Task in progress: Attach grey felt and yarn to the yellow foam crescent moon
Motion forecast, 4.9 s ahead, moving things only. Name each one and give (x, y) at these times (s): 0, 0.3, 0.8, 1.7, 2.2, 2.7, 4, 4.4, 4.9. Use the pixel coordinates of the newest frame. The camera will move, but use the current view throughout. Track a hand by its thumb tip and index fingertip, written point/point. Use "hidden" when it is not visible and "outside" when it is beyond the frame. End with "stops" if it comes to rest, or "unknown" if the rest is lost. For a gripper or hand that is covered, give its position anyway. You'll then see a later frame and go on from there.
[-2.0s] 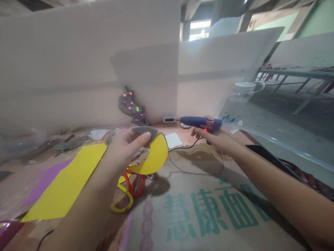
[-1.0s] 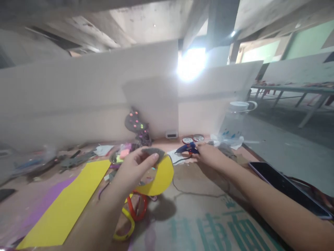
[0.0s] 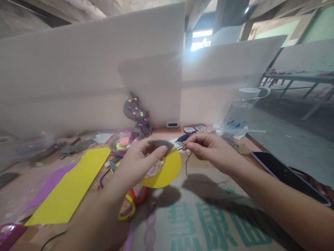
yellow foam crescent moon with grey wrapped tip: (169, 168) (174, 176) (173, 175) (172, 169) (174, 169) (175, 170) (175, 171) (182, 194) (186, 198)
grey yarn strand: (187, 156) (189, 158) (188, 157) (183, 156) (181, 149) (183, 147) (183, 148) (188, 170) (191, 176)
left hand: (168, 147)/(169, 146) (173, 155)/(174, 154) (171, 152)/(173, 153) (170, 147)/(171, 147) (174, 151)/(174, 151) (173, 150)/(173, 150) (174, 152)/(175, 151) (186, 169)/(181, 172) (186, 177)/(181, 186)
right hand: (184, 145)/(183, 150) (185, 143)/(184, 148) (184, 144)/(184, 149) (183, 154)/(185, 157) (181, 151)/(179, 154) (183, 147)/(187, 159) (183, 145)/(176, 146) (185, 170)/(186, 175) (187, 175)/(188, 178)

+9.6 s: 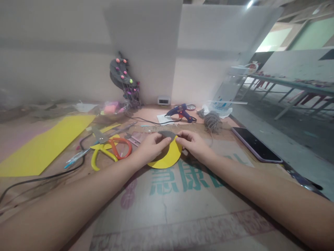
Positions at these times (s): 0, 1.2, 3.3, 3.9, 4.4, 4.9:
yellow foam crescent moon with grey wrapped tip: (172, 153) (172, 153) (172, 154) (173, 154) (173, 155) (171, 161)
right hand: (174, 138)/(176, 142) (175, 133)/(176, 138) (174, 137)/(175, 138) (174, 137)/(175, 139) (174, 136)/(175, 141) (178, 132)/(177, 135)

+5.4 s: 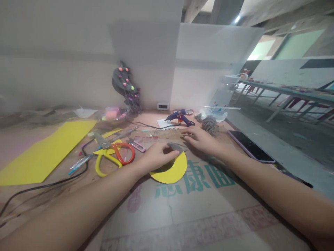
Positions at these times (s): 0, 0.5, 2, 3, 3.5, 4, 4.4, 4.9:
small thread snips: (138, 146) (136, 145) (188, 151) stops
left hand: (180, 152)/(177, 157) (178, 153)/(178, 150) (178, 154)/(176, 160) stops
right hand: (185, 138)/(181, 135) (139, 146)/(145, 146) (192, 151)/(184, 148) (191, 152)/(184, 149) stops

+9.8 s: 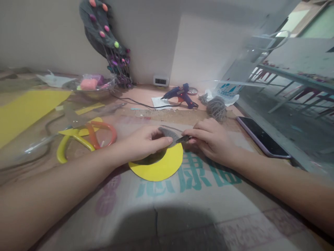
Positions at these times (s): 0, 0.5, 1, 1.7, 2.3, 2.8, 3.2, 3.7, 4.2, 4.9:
yellow foam crescent moon with grey wrapped tip: (168, 162) (169, 160) (169, 160) (173, 155) (173, 152) (173, 154) (172, 155) (177, 159) stops
small thread snips: (184, 139) (194, 130) (193, 126) (204, 136) (202, 141) (202, 143) stops
grey yarn strand: (176, 129) (176, 129) (176, 129) (190, 135) (187, 134) (187, 135) (187, 135) (187, 134) stops
left hand: (174, 141)/(169, 148) (173, 140)/(167, 147) (172, 140)/(167, 146) (174, 137)/(166, 148) (174, 133)/(166, 146) (176, 138)/(167, 148) (175, 133)/(168, 144) stops
right hand: (189, 140)/(182, 136) (196, 133)/(190, 127) (195, 130)/(189, 126) (190, 140)/(197, 143) (183, 143)/(185, 147) (184, 143)/(185, 147) (185, 143)/(188, 150) (183, 145)/(182, 149) (183, 146)/(187, 152) (184, 146)/(187, 151)

